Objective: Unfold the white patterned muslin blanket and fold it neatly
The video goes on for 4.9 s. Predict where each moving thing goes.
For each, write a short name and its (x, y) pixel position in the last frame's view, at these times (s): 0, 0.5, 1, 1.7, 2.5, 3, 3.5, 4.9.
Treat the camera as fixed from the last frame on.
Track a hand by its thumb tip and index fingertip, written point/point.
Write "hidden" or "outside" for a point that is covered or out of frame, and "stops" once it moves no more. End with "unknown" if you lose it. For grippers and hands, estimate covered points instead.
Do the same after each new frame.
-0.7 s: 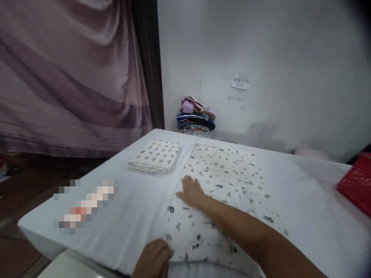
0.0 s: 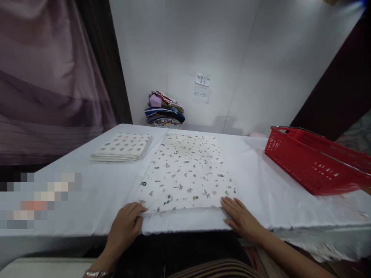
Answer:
left hand: (138, 215)/(145, 211) (140, 213)/(146, 209) (141, 213)/(145, 208) (140, 214)/(143, 207) (140, 214)/(144, 207) (136, 214)/(140, 208) (171, 215)/(174, 208) (180, 209)/(182, 206)
right hand: (226, 221)/(219, 203) (249, 200)/(245, 198) (237, 199)/(243, 206) (238, 198)/(242, 201) (238, 201)/(243, 201) (241, 201)/(242, 197) (222, 207)/(217, 204) (212, 208)/(207, 209)

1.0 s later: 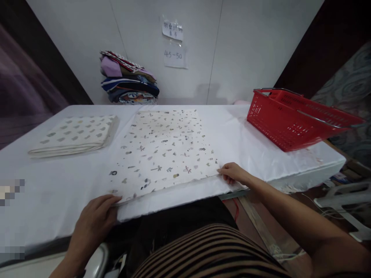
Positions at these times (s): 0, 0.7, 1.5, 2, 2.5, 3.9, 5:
left hand: (113, 206)/(118, 199) (112, 207)/(116, 198) (111, 207)/(116, 199) (106, 208)/(111, 201) (147, 200)/(150, 193) (158, 192)/(161, 188) (158, 192)/(161, 191)
right hand: (217, 171)/(223, 175) (218, 169)/(221, 171) (218, 172)/(223, 171) (222, 171)/(222, 168) (201, 181)/(197, 179) (193, 183)/(189, 185) (195, 181)/(192, 184)

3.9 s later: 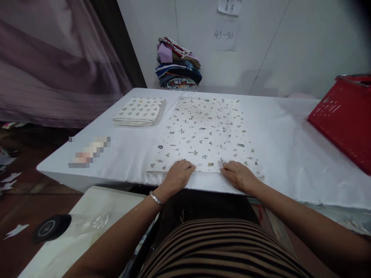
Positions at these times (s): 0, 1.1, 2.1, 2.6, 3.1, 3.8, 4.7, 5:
right hand: (225, 174)/(220, 174) (228, 172)/(224, 174) (226, 171)/(222, 170) (227, 166)/(223, 168) (227, 167)/(225, 171) (225, 168)/(223, 171) (224, 172)/(222, 173) (228, 177)/(223, 178)

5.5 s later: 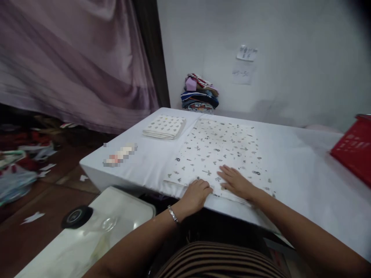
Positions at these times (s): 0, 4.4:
right hand: (222, 186)/(217, 174) (270, 192)/(276, 182)

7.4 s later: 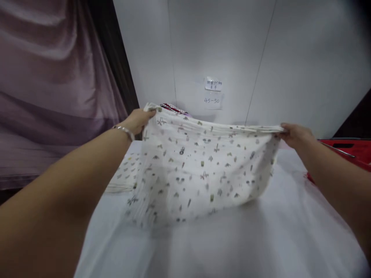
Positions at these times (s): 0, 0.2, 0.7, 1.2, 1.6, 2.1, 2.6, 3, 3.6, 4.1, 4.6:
white patterned muslin blanket: (203, 170) (211, 118) (211, 167) (210, 192) (207, 191) stops
left hand: (152, 107)/(153, 115) (147, 72)/(149, 77) (163, 175)/(163, 175) (145, 212)/(149, 202) (140, 221)/(150, 204) (200, 226)/(200, 226) (199, 225)/(197, 229) (201, 229)/(200, 228) (199, 227)/(201, 228) (205, 228)/(202, 233) (201, 236)/(201, 241)
right hand: (284, 123)/(279, 124) (310, 79)/(307, 76) (282, 186)/(285, 184) (291, 246)/(292, 240) (284, 247)/(280, 235) (216, 233)/(212, 230) (216, 231)/(212, 230) (215, 232)/(211, 229) (214, 229)/(210, 225) (214, 228)/(211, 225) (213, 234)/(209, 230)

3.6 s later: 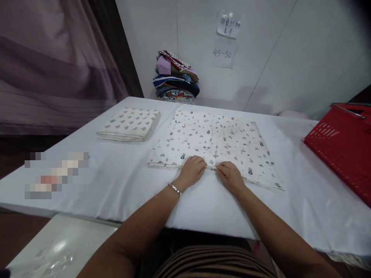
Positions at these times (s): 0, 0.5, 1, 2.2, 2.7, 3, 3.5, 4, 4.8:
left hand: (205, 168)/(206, 169) (210, 169)/(207, 173) (207, 174)/(206, 177) (205, 173)/(206, 173) (189, 170)/(193, 169) (158, 171)/(165, 165) (160, 167)/(164, 164) (158, 165)/(163, 165) (158, 164)/(162, 163)
right hand: (218, 170)/(214, 168) (218, 169)/(214, 168) (217, 173)/(213, 171) (212, 175)/(209, 169) (211, 175)/(206, 173) stops

